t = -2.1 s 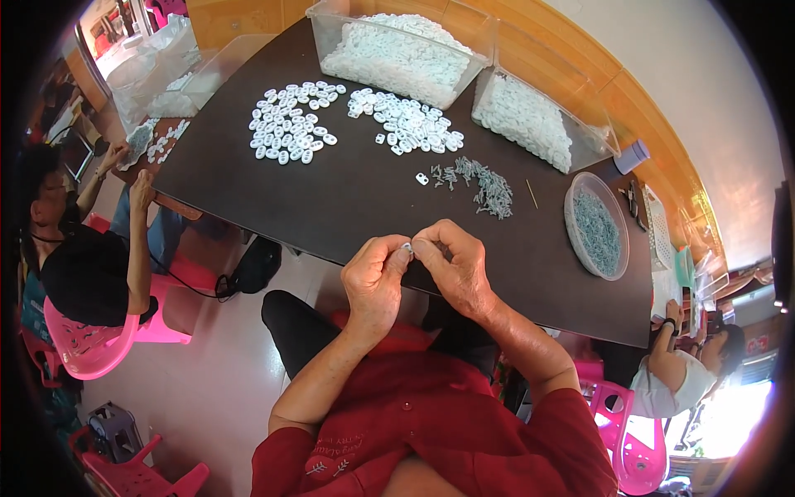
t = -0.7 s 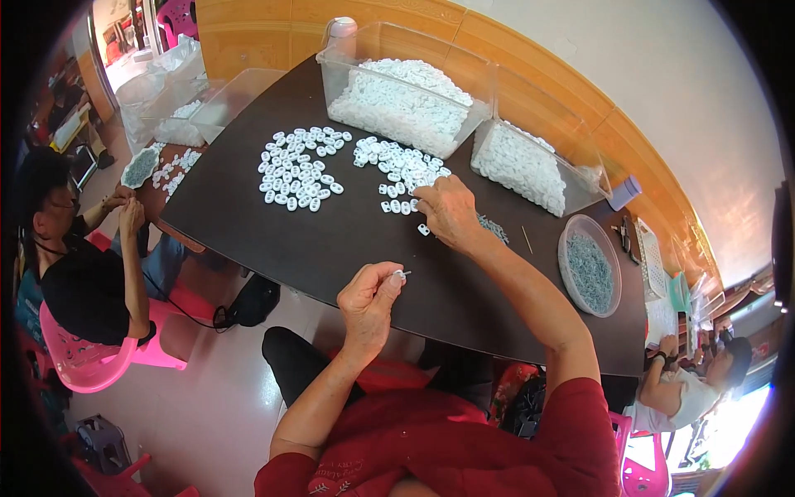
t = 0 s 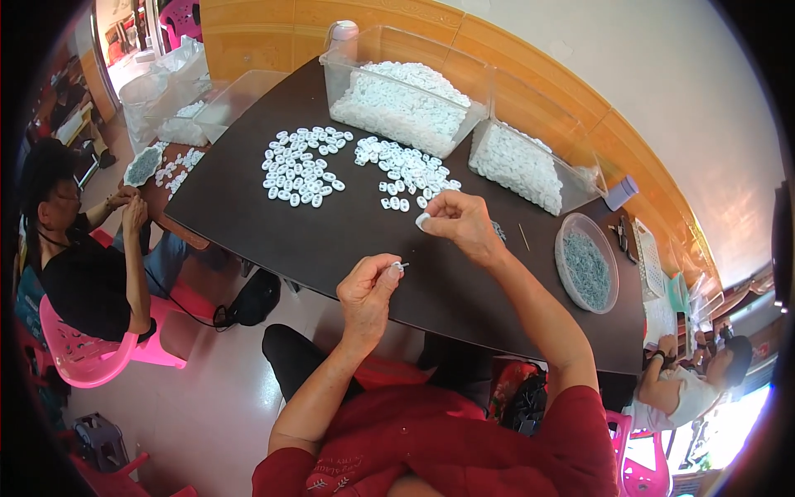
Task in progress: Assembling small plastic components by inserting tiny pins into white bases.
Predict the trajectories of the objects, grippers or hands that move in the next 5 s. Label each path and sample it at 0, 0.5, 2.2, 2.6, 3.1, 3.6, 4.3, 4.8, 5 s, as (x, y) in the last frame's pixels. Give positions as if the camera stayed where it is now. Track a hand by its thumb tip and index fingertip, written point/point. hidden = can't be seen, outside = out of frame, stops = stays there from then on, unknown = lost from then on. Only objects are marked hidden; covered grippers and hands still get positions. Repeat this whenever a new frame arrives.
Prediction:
small white two-hole insert with pin: (399, 267) (396, 271) (405, 289) (401, 287) (403, 290) (403, 288) (408, 294) (413, 299) (412, 302)
white oval plastic base: (422, 221) (423, 264) (411, 278) (406, 280) (404, 284) (405, 283) (408, 288) (414, 294) (413, 298)
left hand: (398, 268)/(397, 259) (393, 272)/(394, 258) (405, 292)/(401, 271) (402, 290)/(399, 270) (401, 287)/(400, 272) (399, 287)/(401, 272) (400, 295)/(401, 279) (407, 302)/(406, 280) (403, 305)/(402, 285)
right hand: (427, 222)/(430, 219) (430, 265)/(420, 255) (418, 277)/(413, 270) (414, 280)/(408, 275) (413, 286)/(408, 280) (411, 297)/(409, 275) (413, 300)/(413, 279) (414, 302)/(420, 283) (411, 305)/(419, 287)

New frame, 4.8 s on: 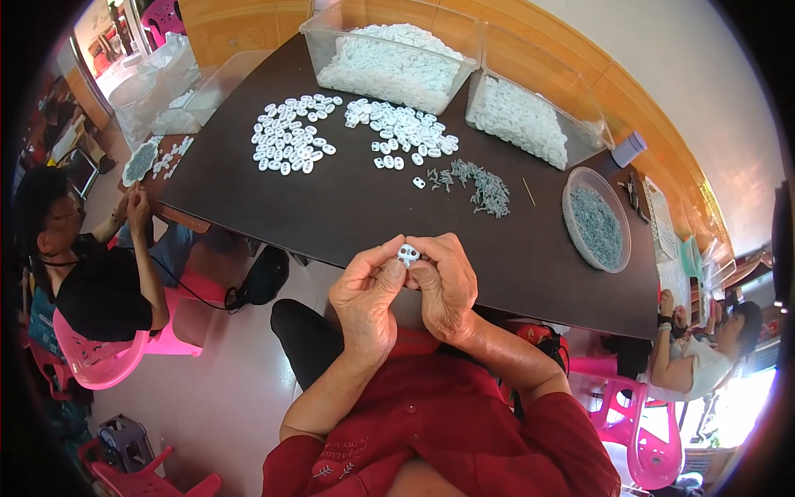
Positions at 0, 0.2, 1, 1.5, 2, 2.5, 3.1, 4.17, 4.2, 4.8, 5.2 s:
small white two-hole insert with pin: (407, 260) (406, 263) (403, 272) (401, 271) (401, 276) (397, 276) (401, 266) hidden hidden hidden hidden
white oval plastic base: (409, 253) (407, 258) (403, 267) (400, 265) (401, 271) (397, 273) (401, 265) hidden hidden hidden hidden
left hand: (401, 263)/(399, 240) (396, 266)/(395, 245) (393, 278)/(390, 257) (390, 276)/(389, 257) (390, 281)/(390, 261) (390, 282)/(386, 265) (394, 273)/(389, 257) (424, 199)/(429, 190) (424, 198)/(429, 190) (412, 206)/(414, 193) (423, 212)/(427, 198)
right hand: (410, 263)/(414, 242) (407, 266)/(412, 245) (405, 273)/(408, 251) (401, 276)/(405, 252) (400, 277)/(405, 256) (395, 280)/(400, 263) (399, 266)/(405, 252) (505, 130)/(506, 122) (494, 139)/(495, 131) (441, 198)/(439, 191) (440, 203)/(444, 202)

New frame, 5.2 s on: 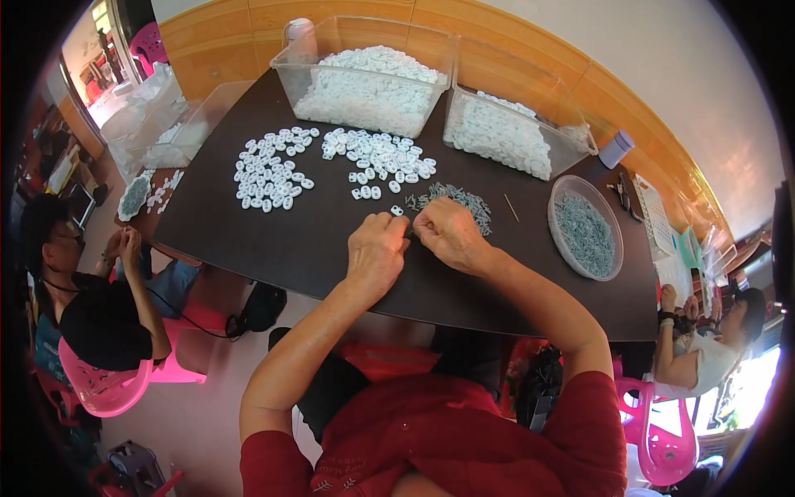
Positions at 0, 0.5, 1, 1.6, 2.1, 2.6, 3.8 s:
small white two-hole insert: (396, 211) (396, 211) (396, 211) (396, 211) (396, 211) hidden (406, 272)
tiny gray pin: hidden (420, 231) (436, 231) (431, 230) (437, 248) (442, 263) (415, 276)
left hand: (404, 238)/(407, 225) (416, 234)/(413, 234) (432, 227)/(433, 238) (427, 228)/(428, 242) (432, 243)/(431, 260) (398, 213)/(391, 206) (410, 276)/(414, 264)
right hand: (421, 228)/(425, 227) (425, 234)/(426, 227) (442, 234)/(445, 221) (445, 232)/(444, 224) (443, 256)/(446, 253) (451, 263)/(450, 260) (424, 280)/(421, 275)

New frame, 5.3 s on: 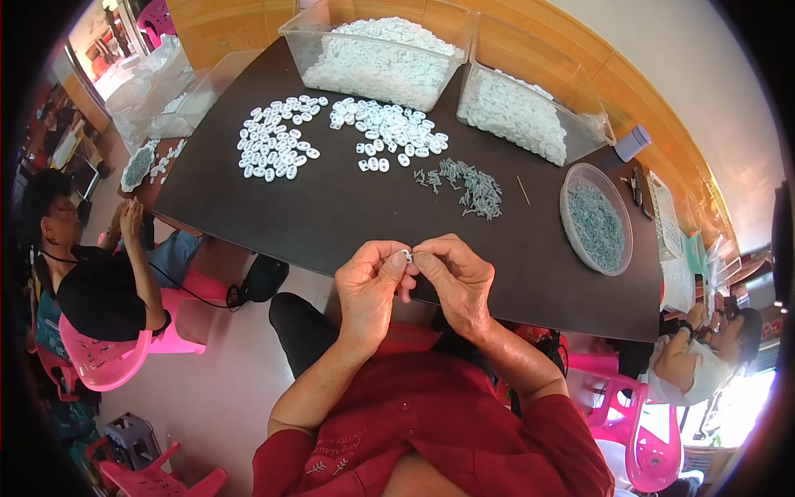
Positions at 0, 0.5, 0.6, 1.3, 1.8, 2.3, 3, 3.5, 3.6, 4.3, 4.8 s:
small white two-hole insert: (406, 256) (405, 257) (404, 257) (399, 258) (398, 258) (396, 258) (391, 261) stops
right hand: (421, 259)/(418, 255) (417, 259)/(415, 259) (415, 259)/(413, 259) (413, 261)/(410, 258) (412, 261)/(408, 259) (412, 261)/(407, 256) (404, 263)/(403, 263) stops

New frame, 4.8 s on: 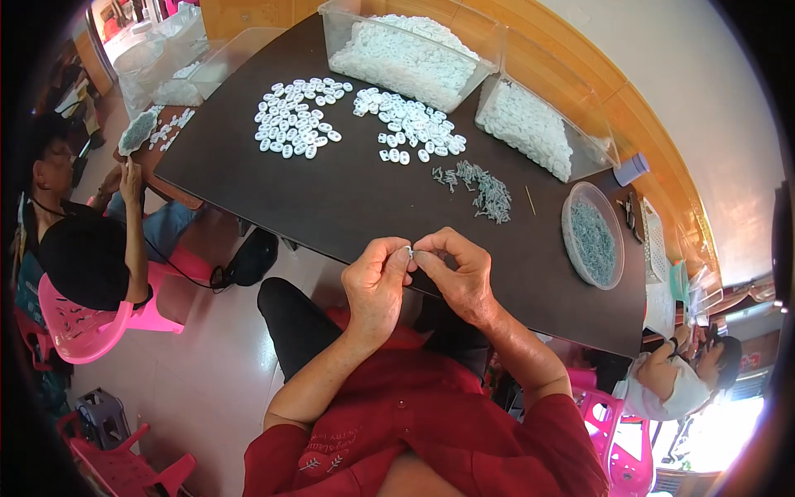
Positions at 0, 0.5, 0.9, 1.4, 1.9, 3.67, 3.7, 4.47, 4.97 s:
small white two-hole insert: (409, 251) (408, 251) (405, 246) (405, 249) (403, 246) (389, 220) stops
tiny gray pin: (414, 252) (411, 250) (409, 249) hidden hidden (397, 220) stops
white oval plastic base: (405, 158) (405, 158) (405, 158) (405, 158) (405, 158) (405, 158) (404, 158) (404, 173) (409, 197)
left hand: (406, 250)/(411, 246) (406, 253)/(410, 253) (401, 245)/(408, 243) (402, 247)/(409, 246) (397, 243)/(404, 242) (384, 219)/(390, 216) (385, 219)/(390, 216) unknown
right hand: (421, 256)/(419, 250) (419, 256)/(416, 255) (419, 252)/(415, 250) (415, 250)/(413, 251) (415, 246)/(411, 249) (407, 159)/(413, 155) (406, 159)/(412, 156) (410, 178)/(409, 168) (415, 195)/(410, 191)

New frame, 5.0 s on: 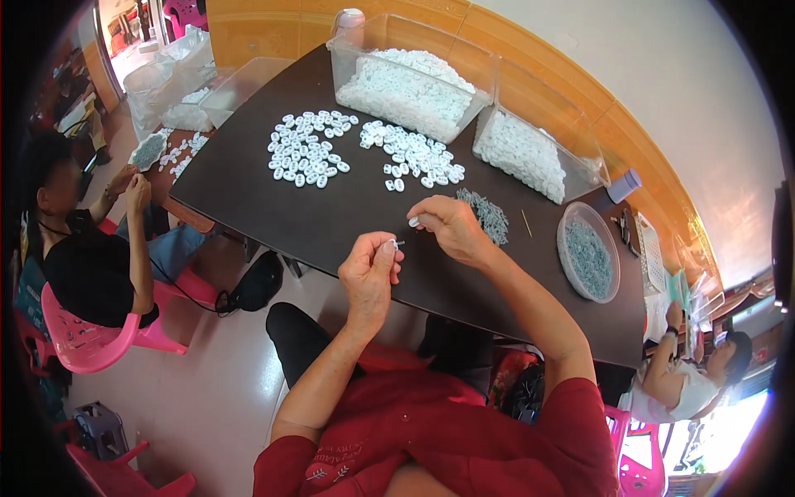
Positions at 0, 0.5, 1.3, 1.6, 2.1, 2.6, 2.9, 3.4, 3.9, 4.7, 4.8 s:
small white two-hole insert: (394, 244) (398, 247) (402, 260) (405, 261) (409, 264) (405, 265) (402, 266) (402, 267) (407, 265) stops
tiny gray pin: (401, 242) (404, 246) (409, 258) (412, 258) (416, 261) (411, 262) (408, 262) hidden hidden hidden hidden
white oval plastic base: (414, 222) (412, 252) (422, 257) (426, 250) (426, 255) (421, 256) (418, 257) stops
left hand: (390, 240)/(394, 238) (393, 244)/(399, 242) (397, 258)/(401, 252) (402, 262)/(406, 251) (408, 265)/(412, 255) (404, 265)/(409, 258) (402, 266)/(407, 258) (403, 268)/(407, 258) (403, 264)/(403, 249) stops
right hand: (419, 221)/(415, 218) (417, 247)/(413, 241) (423, 255)/(416, 247) (430, 252)/(421, 240) (431, 255)/(422, 245) (426, 257)/(418, 246) (424, 257)/(416, 246) (422, 261)/(413, 251) (423, 264)/(412, 250) (418, 274)/(415, 248) (419, 274)/(414, 248)

